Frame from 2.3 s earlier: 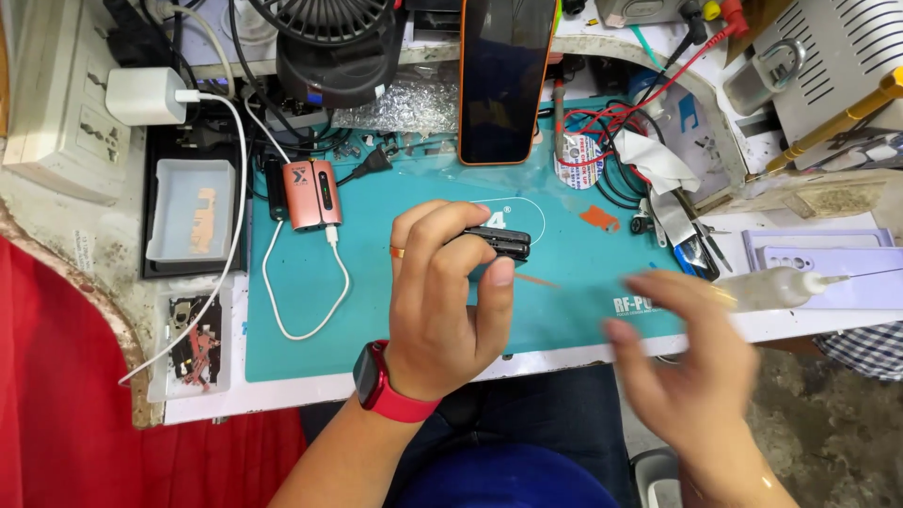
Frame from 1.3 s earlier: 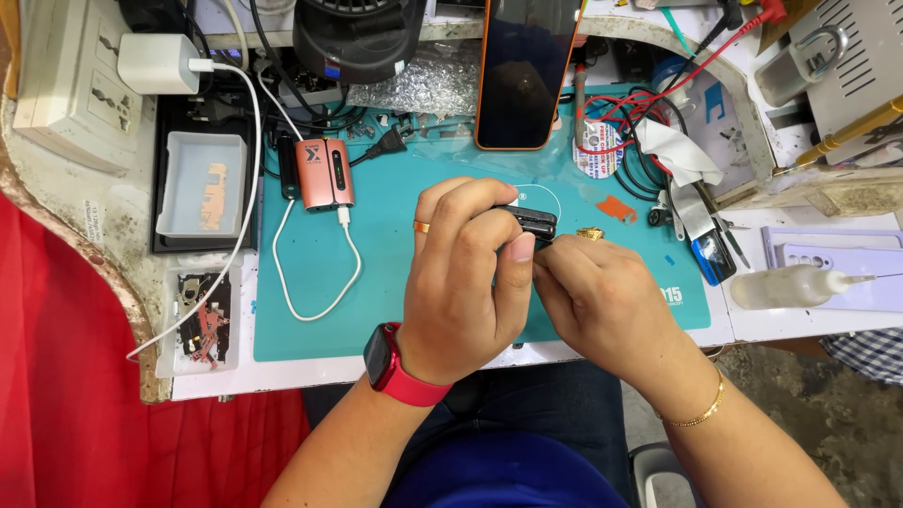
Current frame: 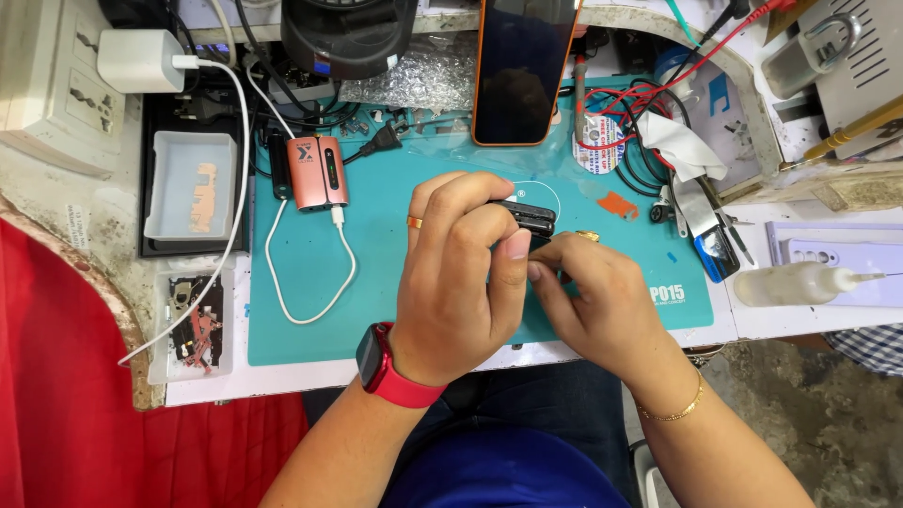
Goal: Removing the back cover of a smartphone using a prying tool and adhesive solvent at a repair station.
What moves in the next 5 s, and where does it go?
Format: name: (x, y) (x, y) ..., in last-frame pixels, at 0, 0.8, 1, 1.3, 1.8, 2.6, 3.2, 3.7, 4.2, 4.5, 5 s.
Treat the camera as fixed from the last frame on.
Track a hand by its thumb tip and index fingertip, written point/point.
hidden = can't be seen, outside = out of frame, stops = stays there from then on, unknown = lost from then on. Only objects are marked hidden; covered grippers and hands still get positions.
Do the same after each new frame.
left hand: (511, 237)/(507, 232) (511, 231)/(509, 227) (510, 232)/(508, 228) (511, 233)/(509, 228) (507, 227)/(502, 222) (514, 233)/(511, 227) (513, 234)/(512, 228) (506, 232)/(502, 227) (548, 249)/(528, 234) (554, 243)/(534, 242) (567, 248)/(538, 250)
right hand: (534, 266)/(538, 274) (532, 263)/(538, 279) (531, 264)/(537, 282) (529, 265)/(537, 284) (530, 265)/(534, 278) (538, 263)/(542, 280) (531, 268)/(552, 298) (533, 272)/(533, 287) (541, 275)/(553, 294) (535, 277)/(540, 288) (554, 274)/(553, 290)

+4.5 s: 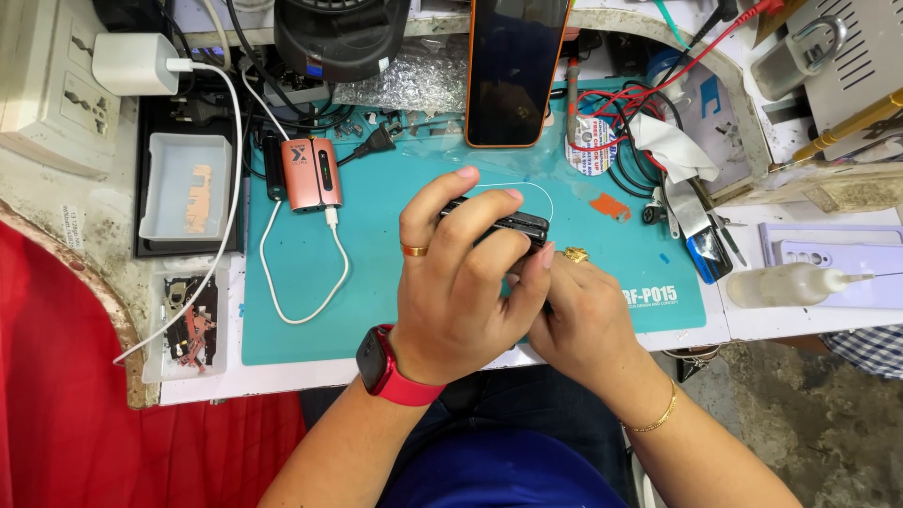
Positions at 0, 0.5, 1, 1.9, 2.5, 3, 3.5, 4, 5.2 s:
dark green foldable smartphone: (504, 227) (505, 234) (509, 239) (519, 224) (446, 269) (450, 274) (453, 275) stops
thin pinkish plastic prying card: hidden hidden hidden (615, 252) (543, 287) (542, 281) (562, 277) (569, 267) (564, 263)
left hand: (539, 244)/(519, 242) (550, 248)/(522, 250) (517, 267)/(523, 247) (539, 247)/(480, 157) (493, 291)/(513, 215) (500, 298)/(517, 228) (504, 300)/(520, 236) (504, 312)/(524, 245) (507, 312)/(525, 247)
right hand: (526, 277)/(530, 289) (543, 274)/(543, 290) (558, 261)/(554, 267) (568, 247)/(587, 236) (546, 288)/(545, 278) (544, 280)/(547, 287) (547, 276)/(551, 287) (551, 266)/(555, 279) (552, 268)/(552, 289)

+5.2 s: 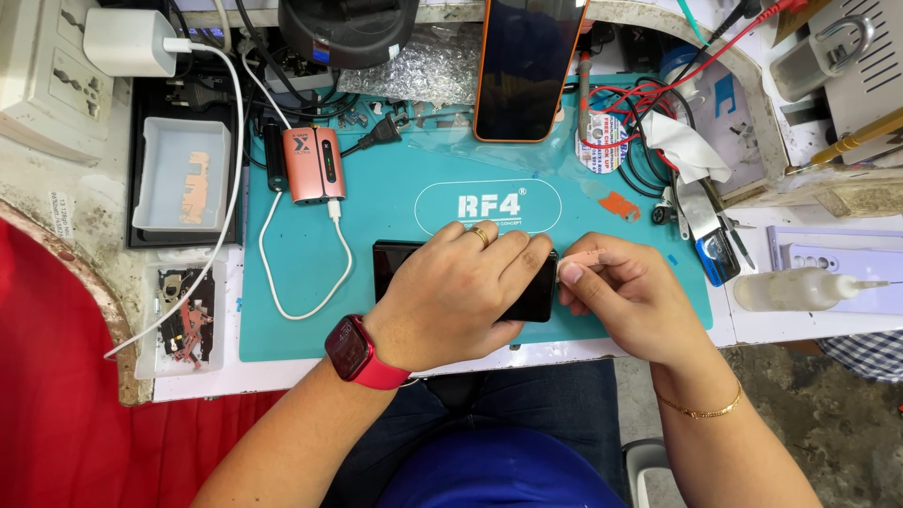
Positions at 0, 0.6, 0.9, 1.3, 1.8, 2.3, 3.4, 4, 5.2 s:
dark green foldable smartphone: (464, 281) (465, 281) (456, 274) (503, 226) (497, 263) (501, 286) (547, 285) (538, 297) (505, 319)
thin pinkish plastic prying card: (576, 264) (569, 251) (560, 227) (439, 174) (520, 355) (555, 362) (604, 298) hidden hidden
left hand: (516, 313)/(538, 246) (520, 324)/(541, 244) (525, 283)/(530, 221) (578, 234)/(444, 155) (525, 318)/(480, 260) (566, 370)/(498, 273) (621, 310)/(565, 271) (581, 332)/(562, 293) (550, 344)/(510, 328)
right hand: (564, 269)/(563, 290) (560, 268)/(563, 287) (566, 268)/(555, 267) (498, 325)/(500, 300) (485, 324)/(479, 222) (501, 349)/(473, 251) (631, 311)/(650, 317) (597, 321)/(637, 363) (554, 331)/(556, 341)

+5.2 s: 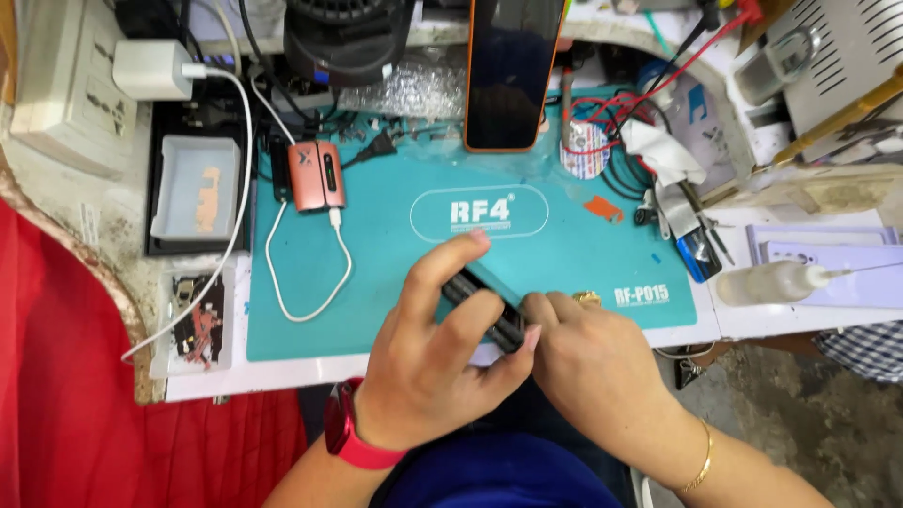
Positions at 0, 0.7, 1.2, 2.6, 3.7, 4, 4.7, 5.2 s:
dark green foldable smartphone: (487, 303) (473, 319) (475, 318) (467, 242) (486, 277) (486, 318) (484, 335) (480, 341)
thin pinkish plastic prying card: hidden hidden hidden (510, 225) (593, 223) stops
needle-tip solvent squeeze bottle: (770, 284) (770, 284) (770, 284) (770, 284) (770, 284) (774, 285) (651, 366) (630, 358)
left hand: (529, 325)/(491, 310) (512, 348)/(474, 332) (515, 344)/(479, 328) (447, 283)/(473, 272) (492, 307)/(473, 302) (489, 350)/(467, 362) (482, 386)/(459, 394) (477, 394)/(453, 401)
right hand: (543, 326)/(545, 335) (549, 321)/(530, 310) (543, 325)/(540, 329) (508, 244)/(520, 226) (720, 324)/(758, 315) (763, 293)/(866, 280) (638, 392)/(640, 317) (628, 381)/(613, 329)

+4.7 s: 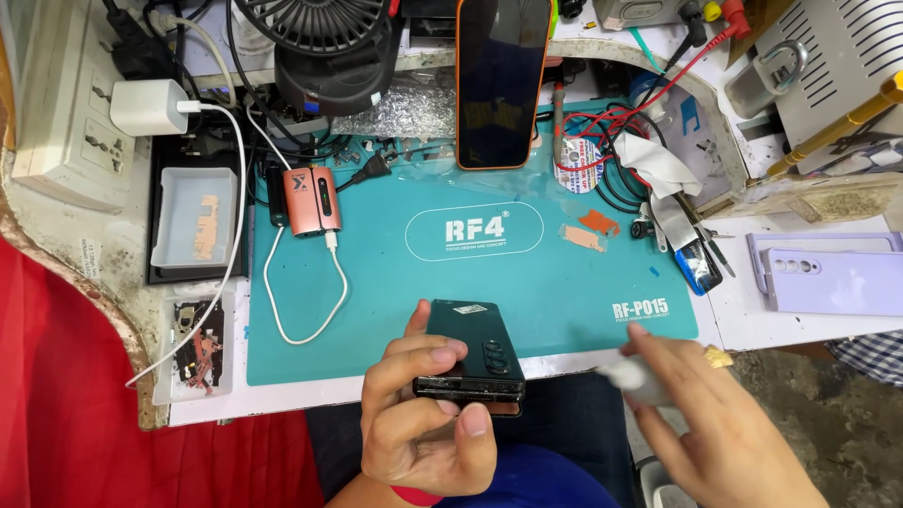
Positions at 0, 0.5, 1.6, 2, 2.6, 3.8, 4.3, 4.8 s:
dark green foldable smartphone: (471, 356) (468, 362) (466, 352) (468, 289) (462, 252) (464, 264) stops
thin pinkish plastic prying card: (583, 237) (583, 237) (583, 237) (583, 237) (583, 237) (527, 293) hidden hidden
needle-tip solvent squeeze bottle: (646, 380) (621, 375) (623, 360) (809, 314) (778, 294) stops
left hand: (470, 408)/(447, 415) (465, 415)/(442, 423) (461, 398)/(441, 402) (533, 303)/(446, 306) (519, 259)/(452, 261) (517, 273)/(457, 269) stops
right hand: (637, 405)/(636, 328) (623, 395)/(606, 343) (628, 372)/(610, 326) (780, 317)/(845, 293) (692, 309)/(712, 291) (537, 291)/(532, 297) (512, 294)/(517, 297) (515, 298)/(531, 320)

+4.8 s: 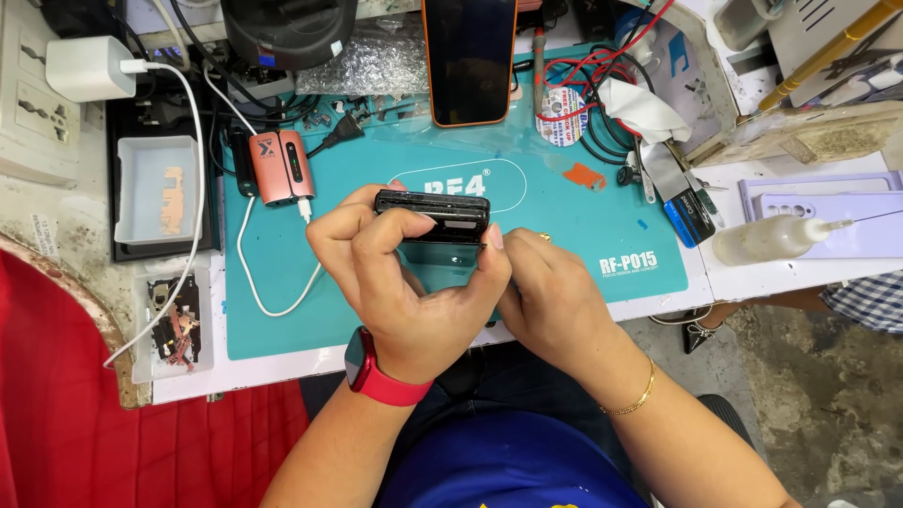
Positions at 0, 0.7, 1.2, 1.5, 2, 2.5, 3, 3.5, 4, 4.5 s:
dark green foldable smartphone: (433, 220) (435, 219) (437, 222) (434, 221) (436, 217) (433, 222) (435, 221) (438, 232) (448, 276) (447, 280)
left hand: (488, 230)/(425, 222) (489, 233)/(427, 216) (490, 238)/(429, 221) (482, 237)/(424, 221) (446, 244)/(422, 222) (437, 228)/(421, 241) (435, 235)/(424, 237) (437, 258)/(424, 250) (435, 314)/(424, 304) (431, 331)/(425, 318)
right hand: (497, 259)/(515, 282) (499, 264)/(498, 272) (496, 265)/(498, 275) (495, 264)/(510, 283) (499, 251)/(498, 256) (489, 259)/(489, 263) (487, 264)/(489, 269) (488, 271)/(498, 281) (507, 280)/(501, 275) (501, 286)/(503, 277)

